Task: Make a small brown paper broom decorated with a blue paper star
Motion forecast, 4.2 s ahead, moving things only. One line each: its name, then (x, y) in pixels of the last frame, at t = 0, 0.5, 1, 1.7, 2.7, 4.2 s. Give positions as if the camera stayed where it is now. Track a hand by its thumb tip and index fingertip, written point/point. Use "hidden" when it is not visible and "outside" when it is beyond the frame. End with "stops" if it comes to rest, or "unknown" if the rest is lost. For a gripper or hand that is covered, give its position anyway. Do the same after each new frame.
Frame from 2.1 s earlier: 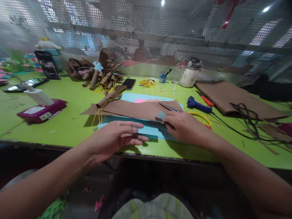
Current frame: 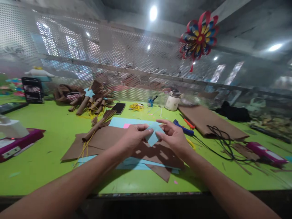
right hand: (157, 133)/(157, 122) (159, 133)/(158, 130) (160, 135)/(155, 132) (158, 133)/(154, 130) (158, 131)/(160, 135) (158, 132)/(159, 136)

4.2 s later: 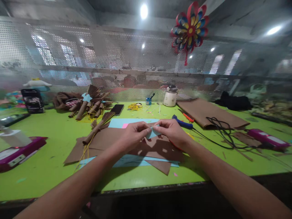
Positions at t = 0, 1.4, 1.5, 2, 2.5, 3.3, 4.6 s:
small blue paper square: (152, 131) (153, 141) (152, 138) (148, 131) (149, 126) (151, 126) (151, 129)
left hand: (153, 131)/(151, 134) (155, 136)/(150, 139) (154, 134)/(148, 138) (148, 127)/(144, 130) (151, 128)/(149, 132) (150, 126)/(153, 131) (155, 131)/(153, 139)
right hand: (153, 129)/(155, 132) (153, 131)/(150, 129) (154, 128)/(151, 125) (152, 134)/(146, 131) (153, 128)/(153, 130) (153, 126)/(156, 129) (152, 127)/(156, 132)

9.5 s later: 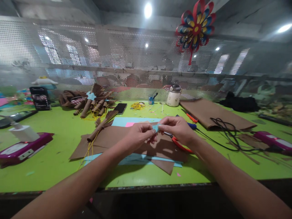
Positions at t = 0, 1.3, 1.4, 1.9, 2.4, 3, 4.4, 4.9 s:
left hand: (159, 132)/(157, 138) (159, 132)/(155, 139) (159, 131)/(155, 139) (158, 131)/(154, 137) (156, 130)/(154, 136) (156, 132)/(155, 137) (155, 128)/(153, 130) (154, 128)/(153, 132)
right hand: (160, 128)/(161, 129) (158, 126)/(157, 124) (158, 126)/(158, 128) (157, 125)/(163, 131) (157, 127)/(160, 132) (157, 125)/(159, 129) (156, 128)/(158, 129) (156, 131)/(154, 134)

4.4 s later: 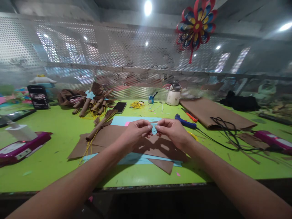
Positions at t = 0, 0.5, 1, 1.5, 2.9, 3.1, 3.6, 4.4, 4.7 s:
small blue paper square: (154, 129) (152, 131) (151, 131) (150, 131) (150, 132) (151, 132) (153, 135) (153, 145) (151, 125)
left hand: (154, 127)/(152, 130) (154, 128)/(153, 131) (152, 128)/(151, 131) (153, 127)/(150, 129) (153, 127)/(150, 130) (153, 127)/(151, 130) (153, 134)/(152, 135) (152, 144)/(150, 147) (151, 127)/(148, 131)
right hand: (156, 127)/(157, 129) (156, 130)/(153, 133) (152, 137)/(149, 136) (153, 128)/(153, 132) (150, 131)/(153, 134) (151, 130)/(154, 134) (154, 135)/(155, 137) (156, 143)/(153, 145) (168, 115)/(170, 119)

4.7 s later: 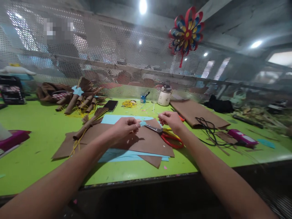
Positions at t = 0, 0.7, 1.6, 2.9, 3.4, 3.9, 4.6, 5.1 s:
small blue paper square: (142, 123) (133, 111) (125, 106) (133, 111) (134, 111) (134, 112) (140, 117) (144, 121)
scissors with red and yellow handles: (165, 134) (162, 135) hidden (147, 133) (147, 133) (153, 128) (165, 134) (163, 136)
left hand: (143, 126)/(139, 130) (132, 115)/(132, 117) (126, 108)/(127, 111) (135, 115)/(134, 119) (135, 116)/(134, 119) (135, 115)/(135, 120) (141, 118)/(141, 122) (144, 123)/(145, 127)
right hand: (159, 115)/(160, 119) (170, 140)/(159, 129) unknown

